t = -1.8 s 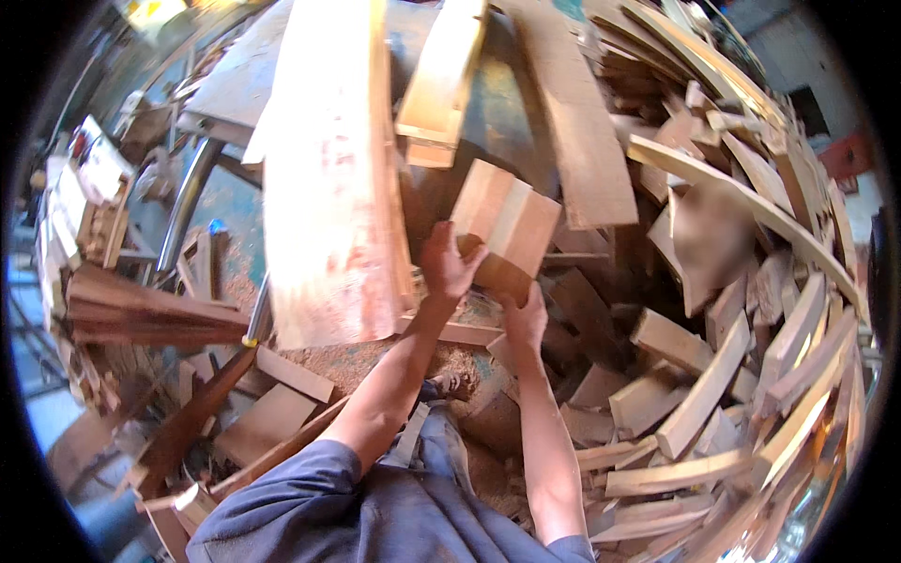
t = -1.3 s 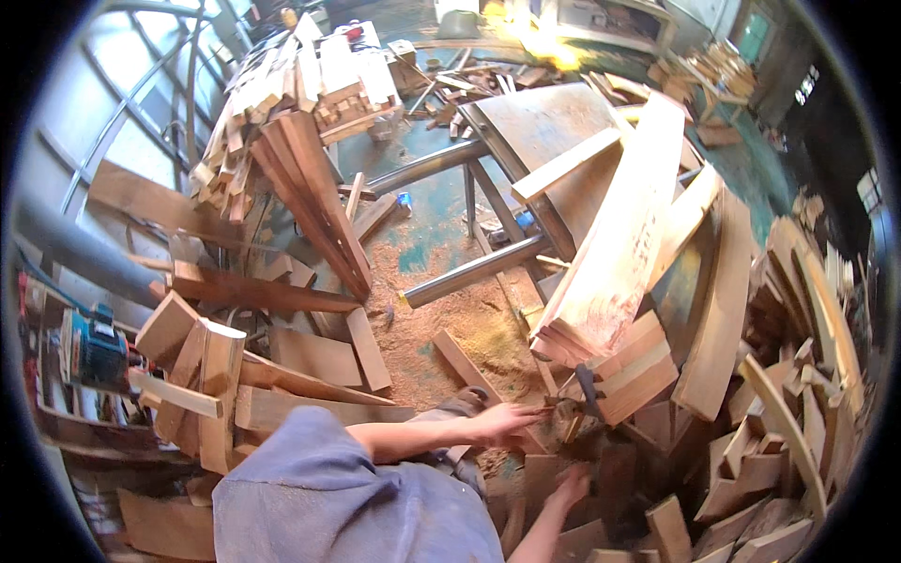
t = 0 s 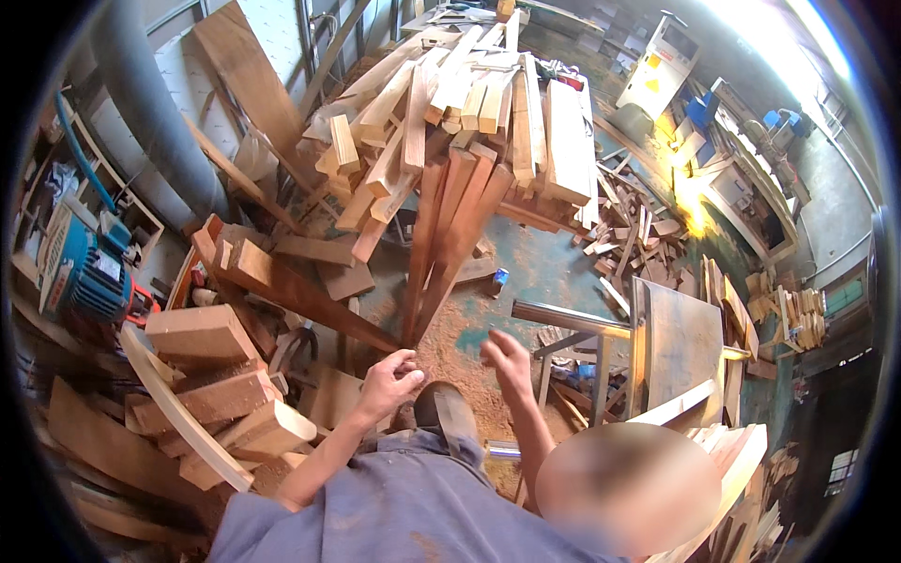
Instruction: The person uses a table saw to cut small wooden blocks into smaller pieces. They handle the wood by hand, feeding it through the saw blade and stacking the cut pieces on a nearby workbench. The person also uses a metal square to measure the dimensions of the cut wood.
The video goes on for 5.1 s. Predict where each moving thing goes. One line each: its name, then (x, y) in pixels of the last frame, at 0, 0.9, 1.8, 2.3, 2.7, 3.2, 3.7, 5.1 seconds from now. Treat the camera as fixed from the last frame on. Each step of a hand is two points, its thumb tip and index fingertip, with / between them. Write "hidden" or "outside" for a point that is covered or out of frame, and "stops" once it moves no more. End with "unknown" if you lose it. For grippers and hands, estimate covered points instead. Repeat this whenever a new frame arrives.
bundle of pale wooden blocks: hidden (464, 92) (398, 120) (374, 236) (376, 258) (344, 240) (333, 277) (348, 278)
left hand: (419, 374)/(412, 355) (448, 116)/(427, 95) (400, 146)/(389, 137) (358, 220)/(375, 217) (378, 248)/(371, 243) (301, 256)/(340, 218) (308, 278)/(326, 266) (306, 298)/(324, 267)
right hand: (485, 344)/(488, 332) (486, 126)/(496, 129) (481, 166)/(468, 154) (435, 245)/(428, 216) (418, 303)/(411, 247) (395, 271)/(369, 235) (325, 165)/(330, 138) (448, 109)/(479, 88)

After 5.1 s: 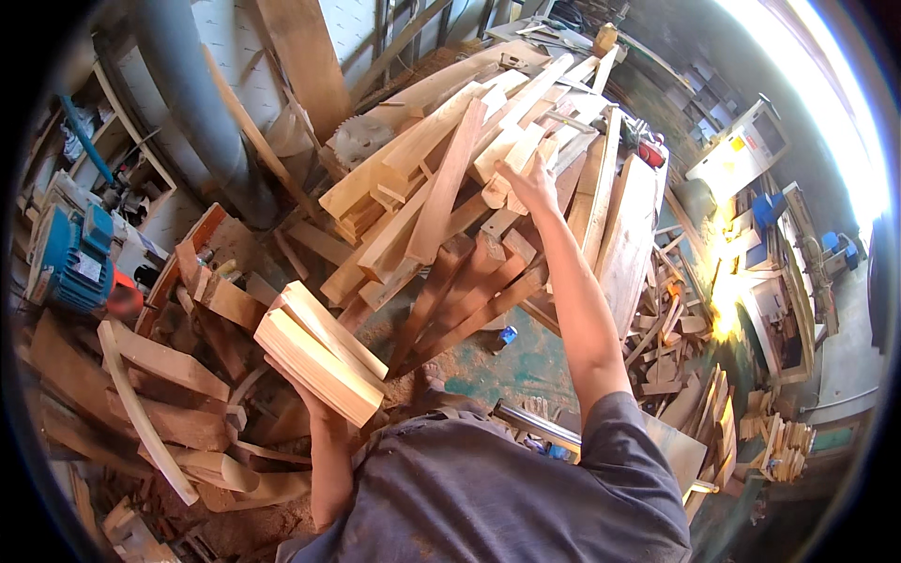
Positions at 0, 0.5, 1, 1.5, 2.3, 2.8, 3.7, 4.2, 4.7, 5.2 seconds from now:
bundle of pale wooden blocks: (322, 352) (309, 367) (318, 367) (318, 370) (341, 384) (337, 380) (319, 380) (312, 393) stops
reddish-brown wooden block: hidden hidden hidden hidden (559, 192) (563, 181) (587, 219) (604, 213) stops
left hand: (271, 368)/(302, 328) (262, 379)/(292, 341) (273, 379)/(306, 346) (284, 363)/(316, 334) (320, 367)/(349, 338) (316, 368)/(342, 336) (300, 372)/(321, 340) (293, 381)/(312, 352) (294, 383)/(313, 353) (288, 393)/(302, 359)
right hand: (498, 173)/(545, 152) (528, 179)/(536, 162) (479, 174)/(523, 152) (513, 226)/(517, 190) (427, 336)/(444, 285) (546, 199)/(565, 196) (612, 264)/(590, 239) (619, 231)/(609, 218) (604, 220)/(626, 211) (477, 160)/(520, 147)

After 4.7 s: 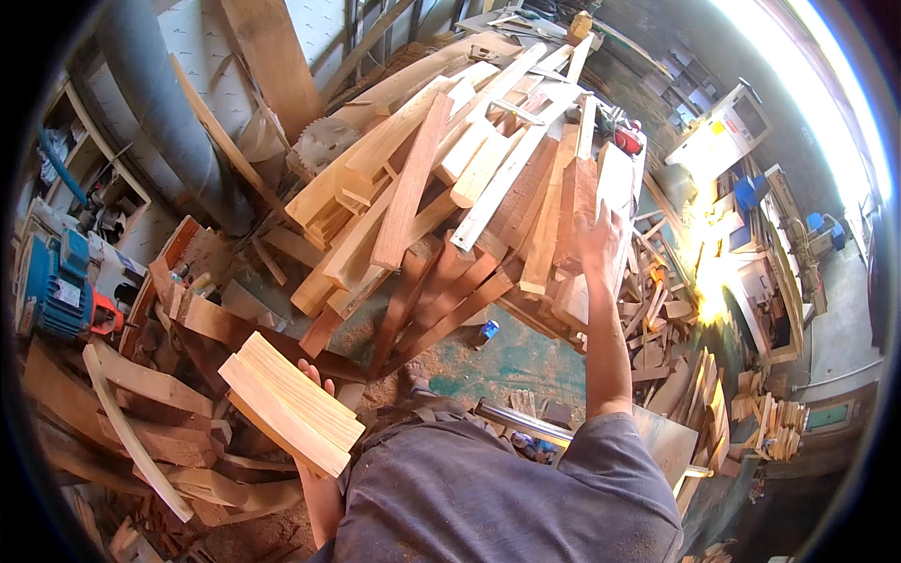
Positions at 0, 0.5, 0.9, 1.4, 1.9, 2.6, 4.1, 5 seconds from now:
bundle of pale wooden blocks: (291, 404) (288, 410) (288, 406) (287, 402) (284, 410) hidden outside outside
pale wooden block: (463, 151) (466, 147) (469, 149) (470, 151) (452, 168) (254, 382) outside outside
right hand: (580, 213)/(603, 203) (446, 156)/(491, 141) (454, 161)/(496, 145) (447, 166)/(491, 155) (516, 208)/(443, 169) (318, 371)/(267, 375) outside outside

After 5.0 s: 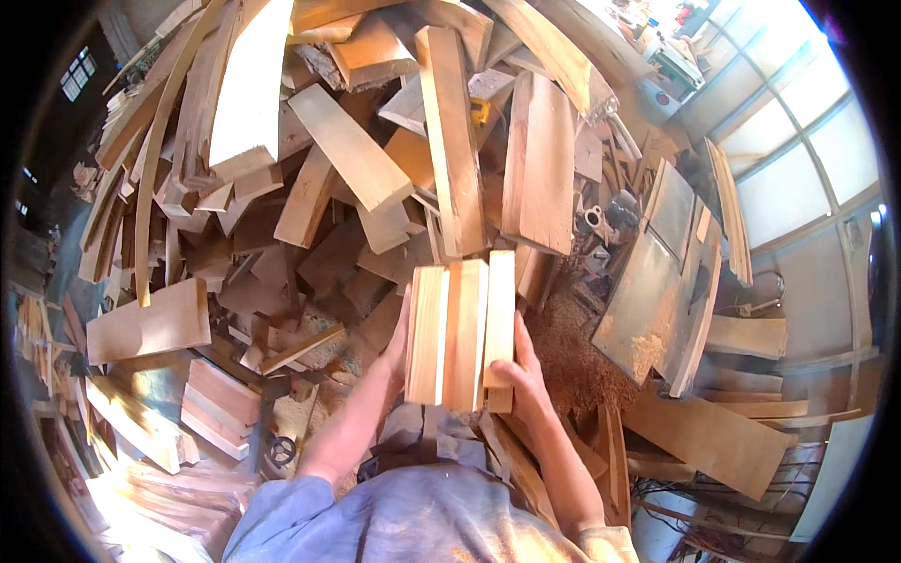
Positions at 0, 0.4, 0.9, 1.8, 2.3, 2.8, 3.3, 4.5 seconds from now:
bundle of pale wooden blocks: (448, 335) (484, 122) (493, 124) (481, 155) (481, 155) (472, 155) (468, 155) (443, 168)
pale wooden block: (500, 321) (525, 147) (533, 173) (637, 287) (649, 294) (657, 281) (661, 272) (670, 228)
left hand: (416, 284)/(457, 288) (472, 95)/(469, 105) (508, 156)/(494, 122) (490, 187)/(488, 153) (489, 178)/(484, 146) (477, 182)/(472, 149) (473, 185)/(468, 151) (444, 200)/(443, 163)
right hand: (496, 366)/(512, 315) (520, 147)/(532, 141) (526, 173)/(546, 166) (636, 289)/(646, 282) (641, 295)/(652, 286) (650, 282)/(659, 272) (655, 274)/(664, 265) (676, 222)/(678, 220)

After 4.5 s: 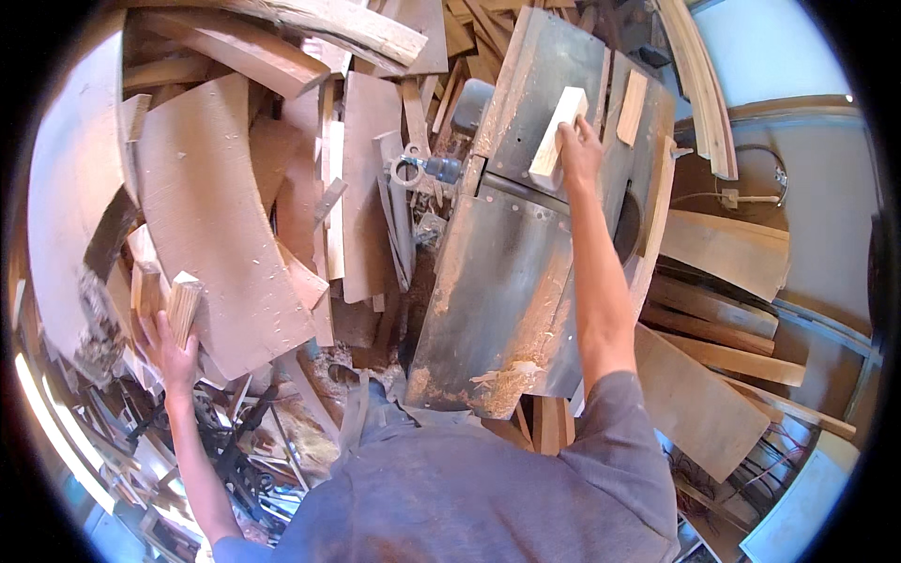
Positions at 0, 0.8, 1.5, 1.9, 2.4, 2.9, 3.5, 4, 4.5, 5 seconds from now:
bundle of pale wooden blocks: (166, 303) (168, 293) (159, 323) stops
pale wooden block: (559, 138) (525, 303) (381, 427) (322, 451) (403, 424) (575, 362) (586, 338) (590, 327) (594, 317) (597, 309)
left hand: (187, 332)/(158, 310) (191, 319)/(163, 288) (288, 440)/(278, 392) (302, 442)/(343, 448) (392, 401)/(431, 412) (580, 382)/(571, 364) (573, 359)/(575, 332) (577, 349)/(580, 325) (581, 336)/(586, 313) (552, 337)/(555, 315)
right hand: (566, 127)/(578, 116) (539, 301)/(514, 282) (391, 431)/(358, 407) (342, 477)/(348, 449) (397, 483)/(427, 464) (551, 406)/(557, 399) (583, 382)/(590, 363) (587, 371)/(595, 352) (590, 359)/(598, 340) (595, 349)/(601, 329)

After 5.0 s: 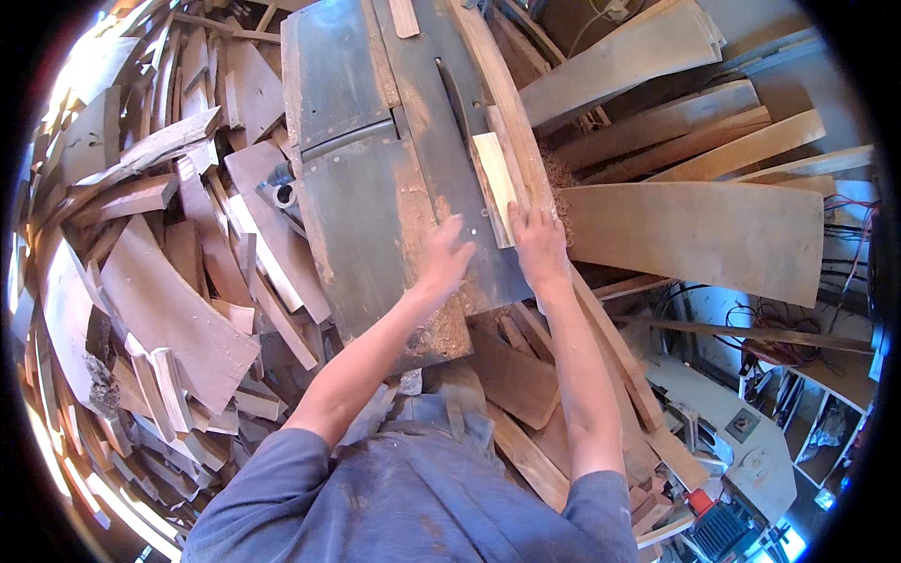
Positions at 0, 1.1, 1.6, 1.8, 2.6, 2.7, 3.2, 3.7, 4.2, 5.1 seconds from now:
pale wooden block: (496, 189) (490, 153) (483, 135) (480, 128) (456, 50) (449, 37) (443, 14) outside (277, 372) (308, 508)
left hand: (468, 246)/(460, 223) (359, 273)/(330, 273) (358, 276)/(328, 275) (358, 276)/(330, 275) (361, 286)/(335, 281) (363, 289)/(334, 284) (371, 296)/(336, 297) (376, 281)/(340, 282) (230, 377)/(268, 341) (300, 523)/(295, 498)
right hand: (526, 231)/(518, 206) (518, 190)/(508, 167) (514, 170)/(499, 145) (509, 162)/(498, 140) (489, 80)/(473, 62) (485, 64)/(472, 49) (447, 35)/(463, 28) outside (318, 397)/(290, 395) (369, 417)/(366, 405)

